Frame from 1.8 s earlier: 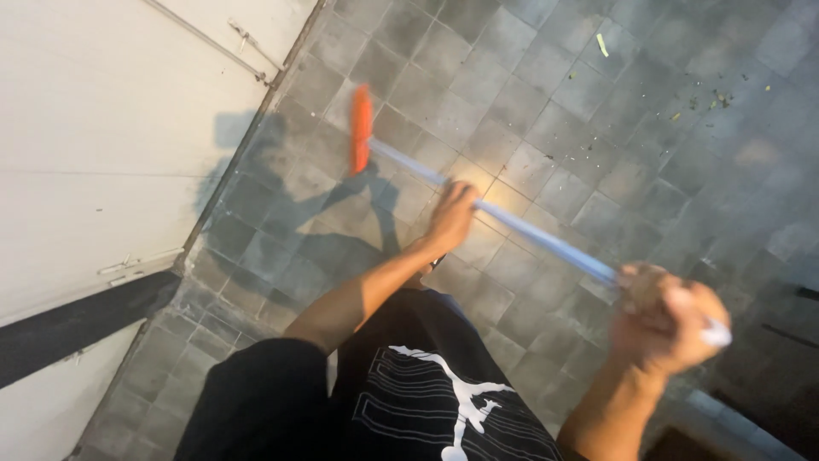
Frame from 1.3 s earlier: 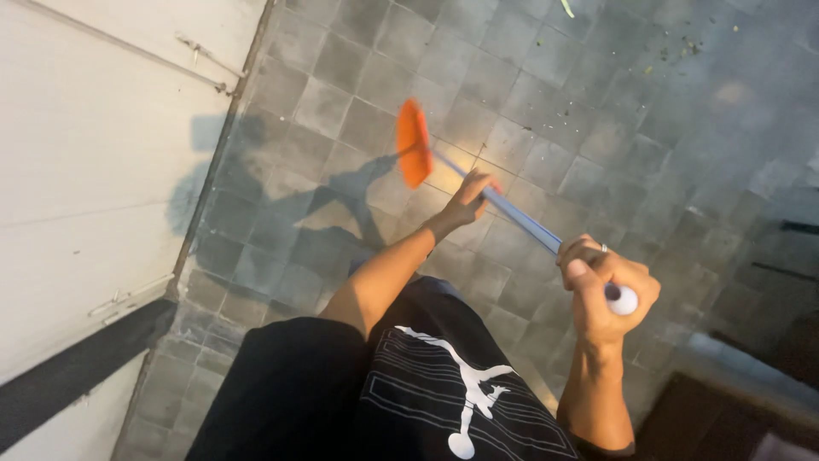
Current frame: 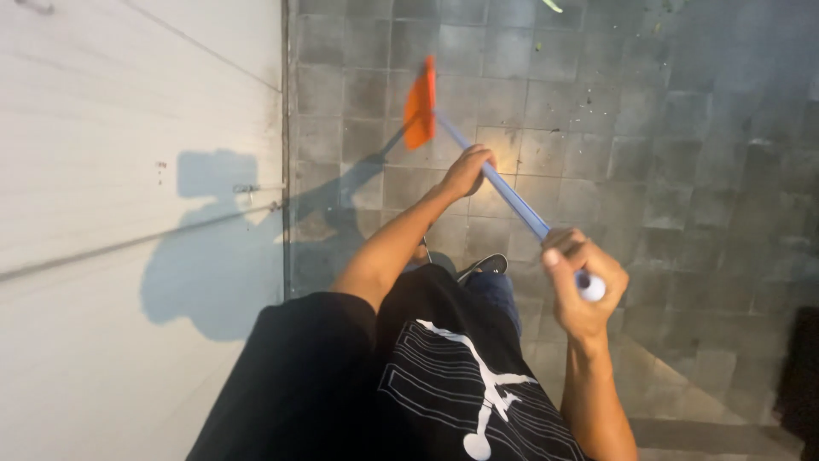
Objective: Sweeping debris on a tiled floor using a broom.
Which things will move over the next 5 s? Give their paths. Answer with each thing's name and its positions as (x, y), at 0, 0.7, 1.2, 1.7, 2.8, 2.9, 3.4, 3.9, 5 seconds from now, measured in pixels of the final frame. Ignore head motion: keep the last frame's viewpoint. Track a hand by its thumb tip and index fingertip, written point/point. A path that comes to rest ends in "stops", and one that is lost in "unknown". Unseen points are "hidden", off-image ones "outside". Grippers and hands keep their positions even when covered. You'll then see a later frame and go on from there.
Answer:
broom with orange head and pale blue handle: (465, 143) (408, 139) (529, 70) (418, 64) (316, 0) (317, 12) outside outside outside
left hand: (481, 169)/(491, 165) (429, 164)/(438, 155) (536, 120)/(545, 113) (447, 95)/(454, 84) (365, 51)/(370, 35) (368, 60)/(373, 47) (478, 12)/(482, 0) (397, 42)/(406, 25) outside
right hand: (548, 250)/(564, 279) (619, 159)/(613, 189) (753, 139)/(740, 170) (655, 49)/(656, 80) outside/(471, 5) outside/(452, 16) outside outside outside

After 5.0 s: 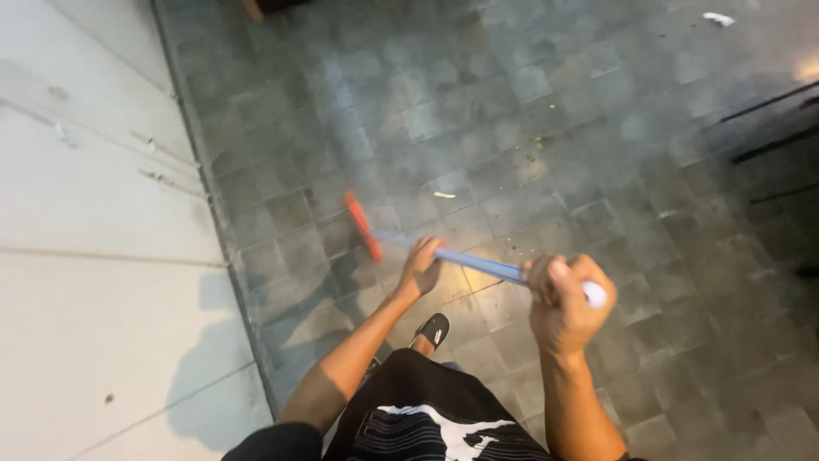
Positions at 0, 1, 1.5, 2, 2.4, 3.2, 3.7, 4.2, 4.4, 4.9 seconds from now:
broom with orange head and pale blue handle: (409, 242) (491, 217) (421, 153) (392, 164) (384, 168) (468, 228) (459, 273) (495, 138) (513, 122) (469, 318)
left hand: (442, 257)/(445, 248) (480, 233)/(491, 216) (416, 206)/(425, 193) (359, 167)/(366, 158) (344, 164)/(336, 166) (438, 118)/(433, 124) (471, 190)/(465, 198) (483, 57)/(463, 65) (450, 6)/(435, 21) (474, 201)/(470, 208)
right hand: (558, 267)/(566, 297) (504, 227)/(512, 253) (372, 179)/(388, 183) (397, 197)/(392, 193) (415, 182)/(402, 185) (478, 250)/(474, 251) (464, 287)/(459, 286) (486, 154)/(481, 157) (489, 135)/(483, 139) (461, 315)/(462, 310)

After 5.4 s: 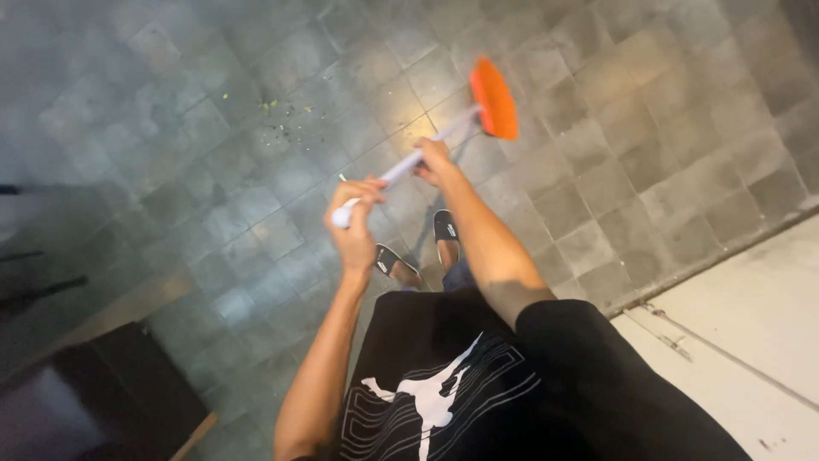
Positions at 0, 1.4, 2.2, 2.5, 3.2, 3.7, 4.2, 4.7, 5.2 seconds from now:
broom with orange head and pale blue handle: (439, 136) (374, 190) (458, 287) (410, 281) (448, 374) (391, 317) (207, 297) (255, 299) (116, 262)
left hand: (371, 196)/(378, 199) (283, 265)/(291, 268) (337, 287)/(347, 285) (322, 337)/(330, 338) outside/(336, 455) (281, 375)/(290, 373) outside/(44, 456) (86, 343)/(103, 344) outside
right hand: (415, 141)/(417, 147) (362, 187)/(367, 195) (443, 254)/(439, 263) (398, 243)/(398, 250) (437, 322)/(433, 326) (386, 284)/(385, 292) (234, 263)/(238, 271) (285, 266)/(286, 272) (179, 231)/(182, 237)

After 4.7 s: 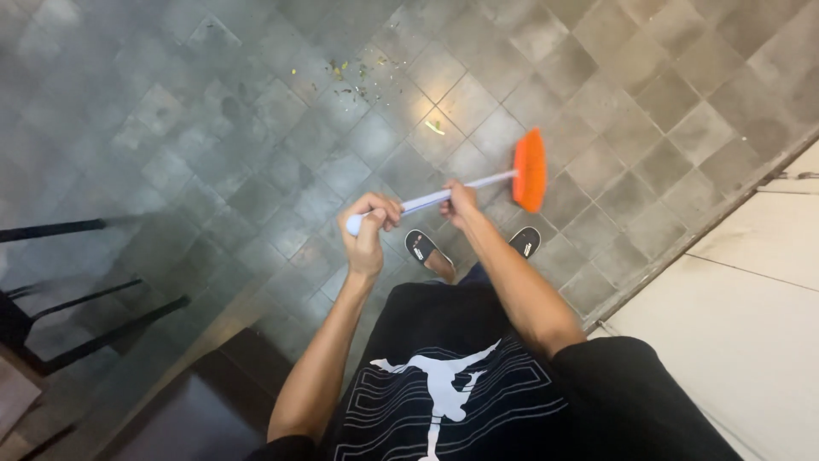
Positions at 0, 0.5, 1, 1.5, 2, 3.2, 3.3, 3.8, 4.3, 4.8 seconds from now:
broom with orange head and pale blue handle: (471, 186) (364, 139) (447, 144) (354, 84) (425, 1) outside (345, 2) (228, 19) outside (320, 73)
left hand: (380, 212)/(391, 215) (349, 249)/(344, 259) (325, 184)/(330, 195) (284, 110)/(290, 127) (305, 10)/(315, 42) outside/(159, 8) outside/(194, 10) outside/(107, 6) outside/(15, 26) (193, 56)/(202, 66)
right hand: (447, 182)/(450, 188) (361, 146)/(363, 153) (436, 147)/(438, 152) (356, 112)/(361, 116) (415, 43)/(421, 52) (337, 17)/(342, 29) (361, 30)/(366, 37) (270, 44)/(279, 50) (266, 28)/(272, 38) (341, 96)/(345, 102)

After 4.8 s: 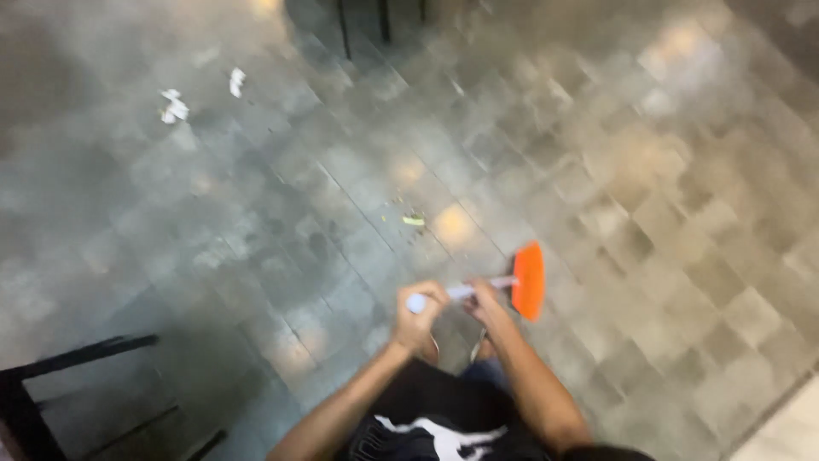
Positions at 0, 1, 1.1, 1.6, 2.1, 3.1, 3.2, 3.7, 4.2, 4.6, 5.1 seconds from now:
broom with orange head and pale blue handle: (489, 284) (541, 324) (558, 331) (503, 341) (496, 366) (304, 290) (331, 290) (391, 249) (320, 181) (427, 169) (385, 152)
left hand: (439, 301)/(441, 306) (480, 382)/(474, 387) (495, 376)/(496, 380) outside (396, 410)/(394, 421) (127, 433)/(142, 431) (156, 407)/(172, 409) (325, 271)/(325, 273) (296, 249)/(292, 260) (326, 205)/(343, 214) (344, 178)/(340, 187)
right hand: (468, 278)/(471, 285) (504, 304)/(508, 315) (522, 308)/(526, 317) (459, 318)/(466, 325) (462, 340)/(465, 348) (316, 285)/(319, 290) (340, 287)/(342, 291) (407, 244)/(411, 250) (320, 212)/(326, 215) (419, 189)/(422, 194) (378, 179)/(383, 183)

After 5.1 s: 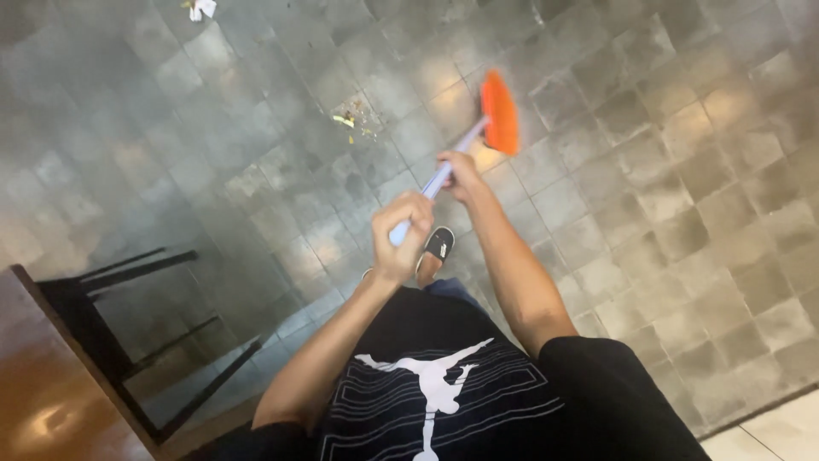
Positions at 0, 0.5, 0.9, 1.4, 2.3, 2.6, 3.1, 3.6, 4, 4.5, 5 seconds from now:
broom with orange head and pale blue handle: (461, 149) (423, 155) (433, 127) (272, 102) (274, 126) (295, 154) (368, 252) (378, 260) (208, 161) (91, 136) (237, 150)
left hand: (426, 218)/(420, 227) (379, 291)/(371, 295) (340, 172)/(345, 182) (234, 179)/(221, 185) (251, 221)/(232, 222) (274, 284)/(252, 282) (259, 335)/(253, 333) (278, 256)/(277, 264) (85, 188)/(87, 201) outside (75, 171)/(73, 178)
right hand: (439, 154)/(444, 160) (415, 156)/(416, 163) (436, 120)/(435, 134) (302, 113)/(313, 126) (307, 130)/(311, 142) (331, 150)/(333, 157) (407, 216)/(407, 226) (391, 227)/(387, 230) (259, 146)/(260, 152) (176, 140)/(179, 146) (276, 151)/(277, 159)

